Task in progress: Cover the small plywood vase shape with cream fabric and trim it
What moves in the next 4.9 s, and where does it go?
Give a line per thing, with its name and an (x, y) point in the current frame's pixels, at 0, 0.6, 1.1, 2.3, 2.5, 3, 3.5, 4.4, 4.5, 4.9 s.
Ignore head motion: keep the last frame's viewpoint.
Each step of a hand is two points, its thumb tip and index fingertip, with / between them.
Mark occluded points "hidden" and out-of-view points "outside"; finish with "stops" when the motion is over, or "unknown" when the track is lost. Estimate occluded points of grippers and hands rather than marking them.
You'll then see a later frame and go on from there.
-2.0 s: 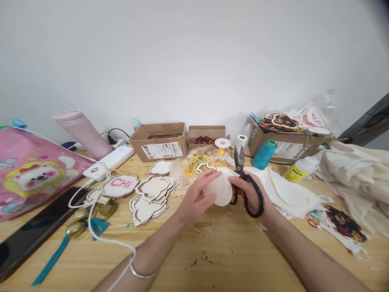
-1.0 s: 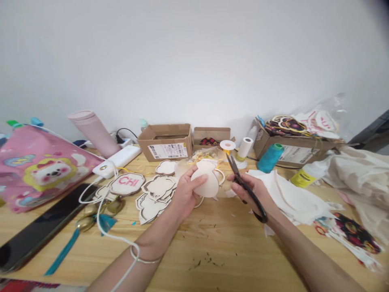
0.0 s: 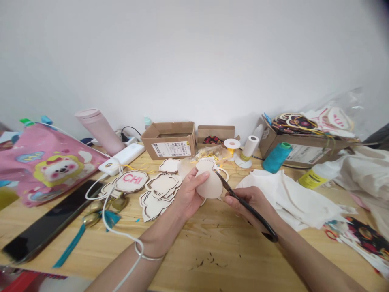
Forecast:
black-handled scissors: (238, 198) (236, 197) (236, 196) (236, 195) (236, 195) (235, 198) (234, 195) (254, 181) (251, 181) (240, 190)
plywood vase shape with cream fabric: (210, 181) (210, 182) (210, 181) (211, 181) (211, 181) (212, 181) (210, 181) (226, 174) (223, 176) (202, 165)
left hand: (210, 172)/(208, 165) (210, 173)/(210, 164) (211, 173)/(209, 163) (210, 173)/(209, 165) (211, 173)/(209, 164) (211, 173)/(210, 164) (209, 173)/(208, 162) (227, 186)/(229, 176) (230, 186)/(231, 179) (213, 175)/(212, 166)
right hand: (225, 202)/(233, 211) (225, 201)/(234, 209) (225, 200)/(233, 209) (225, 199)/(230, 207) (224, 200)/(231, 207) (223, 201)/(236, 208) (233, 202)/(227, 203) (236, 181)/(241, 182) (237, 180)/(238, 177) (232, 197)/(233, 191)

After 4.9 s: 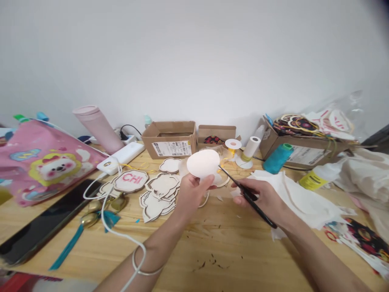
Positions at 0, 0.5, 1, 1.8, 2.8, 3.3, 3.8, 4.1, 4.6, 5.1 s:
black-handled scissors: (243, 191) (244, 192) (244, 193) (245, 194) (243, 194) (241, 193) (243, 192) (250, 185) stops
plywood vase shape with cream fabric: (204, 165) (205, 165) (206, 166) (206, 166) (203, 166) (203, 167) (203, 168) (201, 166) (200, 168) (226, 196)
right hand: (234, 198)/(235, 192) (237, 196)/(249, 200) (237, 196)/(249, 199) (236, 195)/(247, 200) (232, 195)/(236, 190) (232, 194)/(239, 192) (236, 191)/(245, 196) (238, 187)/(242, 190) (250, 189)/(240, 187) (233, 190)/(236, 186)

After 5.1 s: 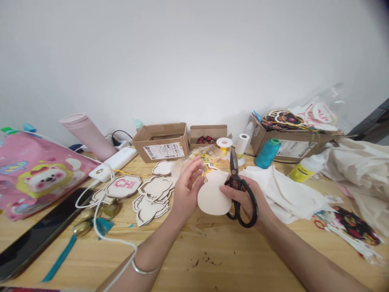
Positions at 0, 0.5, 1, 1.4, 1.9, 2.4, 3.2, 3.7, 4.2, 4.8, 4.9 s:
black-handled scissors: (237, 184) (234, 186) (231, 189) (228, 194) (235, 184) (247, 179) (230, 188) (230, 189) (230, 189) (233, 189) (234, 188)
plywood vase shape with cream fabric: (215, 195) (209, 197) (207, 194) (210, 196) (205, 199) (211, 184) (192, 171) (189, 171) (190, 171) stops
left hand: (207, 176)/(206, 165) (211, 179)/(210, 179) (205, 176)/(206, 175) (208, 177)/(209, 175) (211, 184)/(214, 177) (201, 172)/(227, 184) (209, 179)/(208, 173) (207, 177)/(206, 169) (207, 176)/(204, 164) (208, 179)/(206, 168) (209, 180)/(207, 170)
right hand: (221, 188)/(225, 184) (230, 191)/(219, 185) (230, 189)/(217, 192) (223, 195)/(224, 208) (221, 193)/(220, 178) (228, 183)/(233, 171) (223, 192)/(222, 183) (221, 193)/(223, 183) (222, 193)/(225, 189) (227, 191)/(232, 189) (229, 189)/(232, 187)

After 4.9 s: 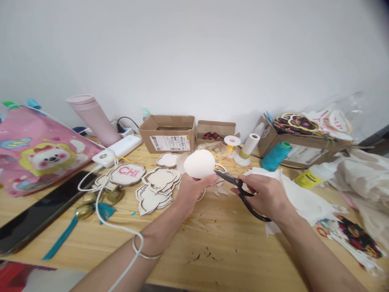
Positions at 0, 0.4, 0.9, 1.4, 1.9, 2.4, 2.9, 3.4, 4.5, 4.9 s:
right hand: (235, 187)/(239, 186) (237, 188)/(236, 179) (230, 189)/(231, 178) (228, 189)/(231, 181) (227, 189)/(231, 183) (234, 186)/(237, 182) (235, 190)/(235, 179) (235, 190)/(236, 180) (239, 186)/(245, 187) (237, 187)/(238, 183)

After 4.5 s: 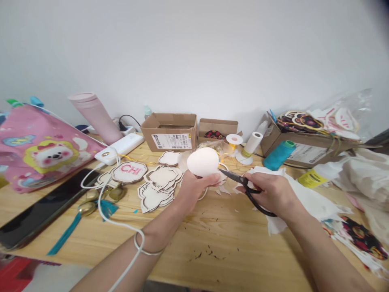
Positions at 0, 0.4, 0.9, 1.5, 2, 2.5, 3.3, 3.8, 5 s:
black-handled scissors: (246, 186) (248, 182) (254, 178) (255, 182) (262, 172) (234, 176) (238, 188) (233, 190) (235, 190)
plywood vase shape with cream fabric: (204, 164) (203, 163) (205, 164) (233, 185) (220, 180) (194, 169) (212, 181) (210, 188) (210, 188)
left hand: (221, 175)/(218, 165) (220, 174)/(217, 164) (208, 167)/(213, 156) (217, 171)/(220, 158) (221, 174)/(225, 169) (201, 157)/(202, 155) (216, 167)/(213, 163) (213, 173)/(209, 169) (214, 175)/(208, 172)
right hand: (242, 185)/(248, 186) (240, 186)/(240, 182) (252, 183)/(241, 179) (237, 181)/(238, 174) (253, 171)/(249, 159) (233, 174)/(223, 180) (229, 187)/(222, 192) (225, 190)/(223, 199) (226, 192)/(220, 196)

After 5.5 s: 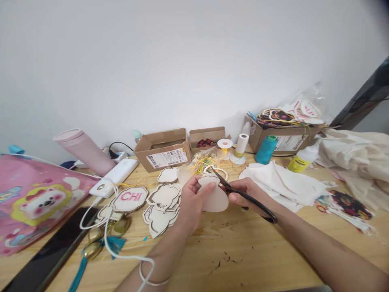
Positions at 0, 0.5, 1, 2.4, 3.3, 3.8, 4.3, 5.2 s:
black-handled scissors: (236, 191) (236, 192) (240, 192) (239, 190) (242, 192) stops
plywood vase shape with cream fabric: (213, 195) (213, 196) (212, 196) (203, 192) stops
right hand: (228, 196)/(227, 202) (229, 196)/(229, 203) (234, 202)/(230, 202) (235, 197)/(230, 200) (236, 199)/(241, 204) (238, 201)/(242, 203) (240, 203)/(239, 200) (241, 207)/(233, 198)

